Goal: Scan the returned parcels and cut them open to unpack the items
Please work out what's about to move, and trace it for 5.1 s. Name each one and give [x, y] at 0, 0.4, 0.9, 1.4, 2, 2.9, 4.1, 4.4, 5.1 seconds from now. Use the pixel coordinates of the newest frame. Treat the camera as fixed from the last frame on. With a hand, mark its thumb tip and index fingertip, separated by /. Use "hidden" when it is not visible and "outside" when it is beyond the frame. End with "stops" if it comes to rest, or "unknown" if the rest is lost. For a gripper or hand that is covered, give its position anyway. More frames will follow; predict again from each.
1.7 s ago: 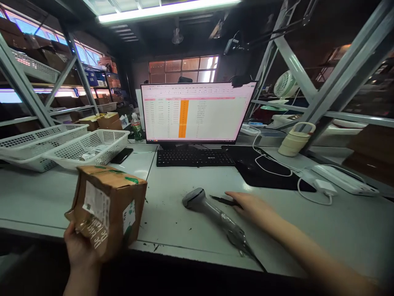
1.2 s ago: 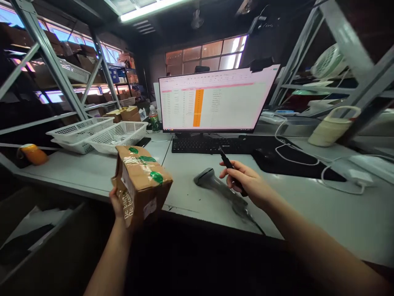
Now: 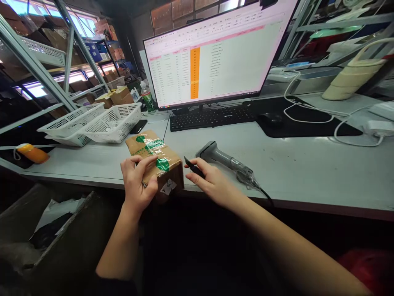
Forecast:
slim black utility knife: [195, 169] [196, 163] hidden hidden [228, 170] [206, 177] hidden hidden hidden
left hand: [155, 173]/[156, 158] [157, 165]/[167, 152] [172, 159]/[178, 150] [165, 150]/[176, 150] [167, 151]/[175, 149] [161, 171]/[172, 156] [173, 178]/[171, 143] [172, 187]/[178, 142] [167, 196]/[179, 150]
right hand: [188, 171]/[186, 169] [191, 166]/[183, 162] [189, 181]/[177, 176] [186, 179]/[173, 174] [210, 169]/[195, 167] [187, 179]/[174, 172] [197, 161]/[190, 156] [194, 166]/[186, 160] [192, 173]/[183, 167]

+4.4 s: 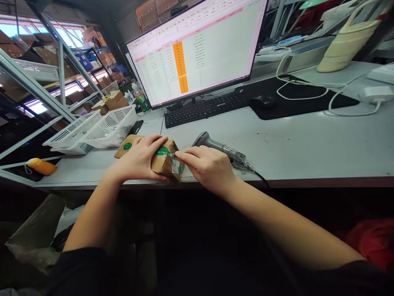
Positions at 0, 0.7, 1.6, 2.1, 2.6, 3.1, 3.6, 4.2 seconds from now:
brown cardboard parcel with green-printed tape: [157, 160] [154, 165] [150, 149] [153, 153] [160, 151] [160, 150] [159, 151] [165, 151]
slim black utility knife: hidden hidden [188, 165] [173, 146] [187, 144] hidden hidden [215, 147]
left hand: [167, 181]/[168, 138] [163, 189]/[169, 145] [123, 142]/[129, 138] [156, 164]/[148, 143] [154, 163]/[156, 141] [155, 158]/[155, 143] [156, 158]/[157, 143] [167, 150]/[169, 139]
right hand: [185, 159]/[177, 154] [182, 165]/[174, 160] [177, 154]/[175, 157] [161, 136]/[162, 142] [187, 148]/[178, 138] [180, 160]/[172, 155] [176, 159]/[169, 154] [192, 149]/[184, 145]

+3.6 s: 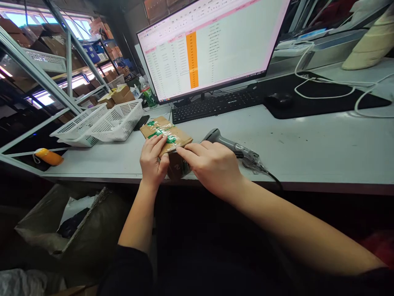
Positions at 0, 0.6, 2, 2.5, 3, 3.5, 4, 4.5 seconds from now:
brown cardboard parcel with green-printed tape: [169, 146] [175, 146] [174, 145] [171, 146] [170, 144] [168, 149] [167, 154] [168, 154]
slim black utility knife: hidden [229, 143] [223, 153] [229, 141] [210, 144] [204, 159] [209, 140] [214, 142]
left hand: [166, 152]/[167, 137] [177, 145]/[179, 134] [171, 147]/[178, 141] [169, 149]/[176, 141] [182, 149]/[186, 140] [136, 136]/[145, 130] [156, 177]/[144, 161] [165, 178]/[163, 166]
right hand: [187, 154]/[180, 149] [204, 145]/[195, 140] [202, 153]/[192, 148] [203, 143]/[193, 140] [211, 146]/[204, 140] [199, 148]/[193, 150] [198, 127]/[195, 129] [178, 157]/[170, 156]

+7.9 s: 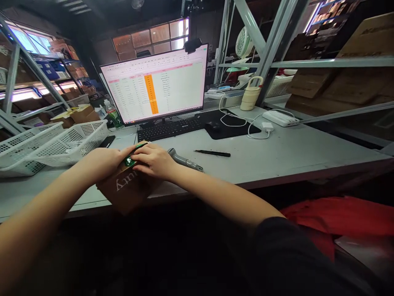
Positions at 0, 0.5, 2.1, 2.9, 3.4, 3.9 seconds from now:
brown cardboard parcel with green-printed tape: [128, 181] [126, 175] [125, 169] hidden hidden hidden
light blue product box: hidden [125, 160] [125, 160] [135, 171] [114, 164] [124, 121]
left hand: [120, 162]/[135, 146] [112, 150]/[123, 150] [89, 190]/[89, 193] unknown
right hand: [132, 168]/[132, 160] [132, 170]/[132, 161] [144, 151]/[136, 146] [158, 163]/[132, 156] [142, 164]/[119, 147] [145, 130]/[141, 110]

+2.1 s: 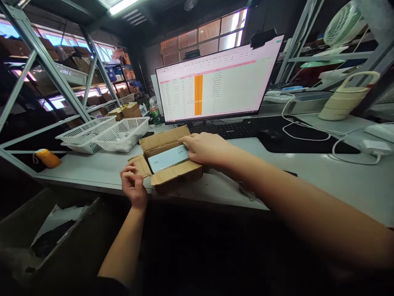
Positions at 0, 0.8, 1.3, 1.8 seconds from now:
light blue product box: [168, 159] [179, 169] [171, 158] [189, 119]
right hand: [189, 151]/[181, 144] [204, 165]/[178, 154] [197, 163]/[178, 143] [206, 130]/[205, 109]

